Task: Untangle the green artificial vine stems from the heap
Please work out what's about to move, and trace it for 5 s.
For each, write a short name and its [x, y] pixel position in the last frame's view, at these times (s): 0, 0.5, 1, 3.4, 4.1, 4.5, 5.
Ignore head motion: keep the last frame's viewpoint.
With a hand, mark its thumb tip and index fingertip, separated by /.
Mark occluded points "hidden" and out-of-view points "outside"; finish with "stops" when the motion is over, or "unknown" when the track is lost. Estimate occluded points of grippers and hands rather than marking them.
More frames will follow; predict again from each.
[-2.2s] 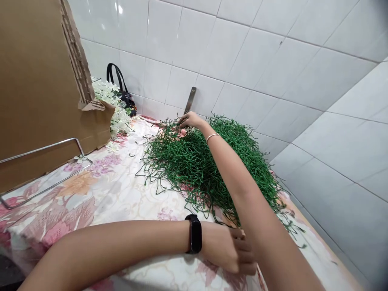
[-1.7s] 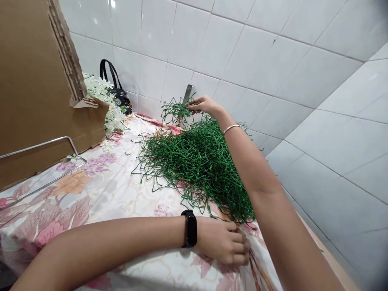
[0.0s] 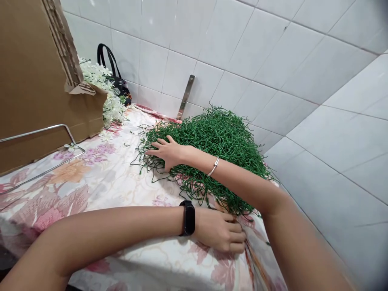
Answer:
tangled bunch of green vine stems: hidden hidden hidden [193, 116] [192, 92] [192, 68] [184, 61]
left hand: [234, 248]/[237, 244] [233, 246]/[237, 243] [236, 246]/[236, 243] [199, 114]/[197, 114] unknown
right hand: [165, 169]/[145, 154] [186, 133]/[181, 132] [205, 130]/[202, 128] [300, 247]/[287, 216] [258, 201]/[245, 196] [273, 170]/[261, 168] [242, 118]/[234, 115]

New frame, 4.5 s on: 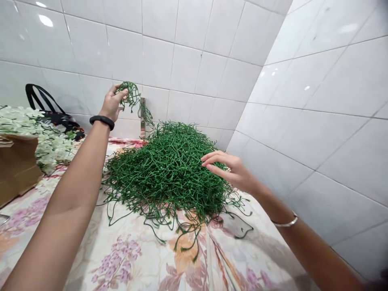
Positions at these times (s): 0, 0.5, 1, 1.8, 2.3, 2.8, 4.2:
tangled bunch of green vine stems: [130, 95] [120, 90] [109, 109] [98, 108] [116, 95] [113, 99] [56, 71]
left hand: [129, 90]/[126, 87] [107, 79]/[108, 80] [96, 103]/[100, 103] [83, 99]/[89, 99] [132, 112]/[123, 96] [132, 105]/[128, 104] [72, 73]/[58, 74]
right hand: [210, 168]/[203, 169] [183, 129]/[178, 127] [146, 131]/[147, 128] [142, 94]/[142, 94] [117, 91]/[116, 92] [122, 109]/[119, 103] [187, 116]/[191, 113]

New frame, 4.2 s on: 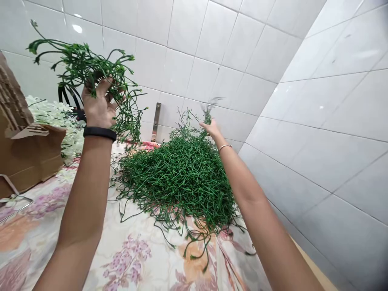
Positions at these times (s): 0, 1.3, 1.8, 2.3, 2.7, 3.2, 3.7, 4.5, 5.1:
tangled bunch of green vine stems: [97, 74] [73, 223] stops
branched green vine stem: hidden hidden hidden hidden [135, 172] [169, 98] [307, 97] [207, 147] [213, 126]
left hand: [109, 77]/[97, 77] [129, 198]/[145, 173] [174, 253]/[189, 223] unknown
right hand: [200, 124]/[204, 121] [197, 166]/[192, 158] unknown

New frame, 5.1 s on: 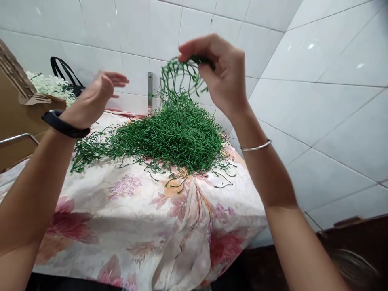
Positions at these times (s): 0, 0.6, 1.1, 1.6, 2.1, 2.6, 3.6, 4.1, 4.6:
branched green vine stem: [182, 77] [103, 175] stops
left hand: [100, 74]/[123, 76] [175, 133]/[173, 104] [181, 161]/[177, 157] [182, 169]/[182, 160] [181, 165]/[180, 158] [196, 172]/[208, 163] [197, 146]/[211, 130] [184, 166]/[188, 159] [173, 148]/[173, 150]
right hand: [201, 66]/[181, 49] [181, 150]/[166, 140] [216, 138]/[210, 136] [222, 184]/[224, 188] [211, 135]/[211, 135] [166, 126]/[164, 127] [148, 123]/[148, 128] [177, 143]/[177, 146] [196, 153]/[191, 148]

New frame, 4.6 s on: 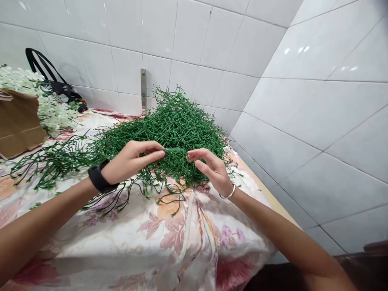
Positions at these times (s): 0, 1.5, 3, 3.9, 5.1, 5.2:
left hand: [167, 157]/[166, 159] [175, 186]/[176, 185] [174, 181]/[177, 179] [175, 186]/[178, 187] [174, 193]/[176, 194] [174, 193]/[175, 195]
right hand: [196, 163]/[189, 156] [183, 191]/[186, 195] [181, 182]/[177, 176] [183, 185]/[174, 177] [183, 95]/[181, 96] [188, 92]/[183, 94]

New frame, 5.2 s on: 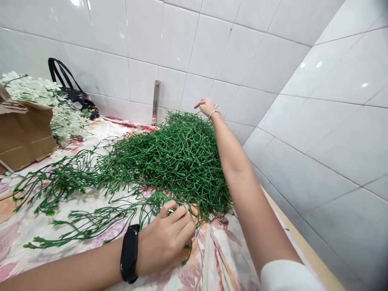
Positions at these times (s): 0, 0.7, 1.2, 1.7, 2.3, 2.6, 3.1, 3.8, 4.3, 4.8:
short green stem piece: hidden hidden hidden hidden [193, 217] [197, 224] [276, 168] hidden hidden hidden
left hand: [187, 233]/[189, 236] [189, 235]/[191, 237] [190, 224]/[193, 224] [185, 215]/[188, 213] [189, 220]/[191, 218] [193, 224]/[190, 225] [190, 217]/[188, 226] [191, 227]/[193, 219] unknown
right hand: [201, 107]/[196, 108] [210, 107]/[206, 111] [228, 174]/[213, 179] [192, 228]/[188, 204] [202, 218]/[192, 207] [206, 215]/[200, 200] [261, 171]/[275, 163] [206, 199]/[198, 191] [178, 282]/[150, 271] [181, 244]/[163, 235]

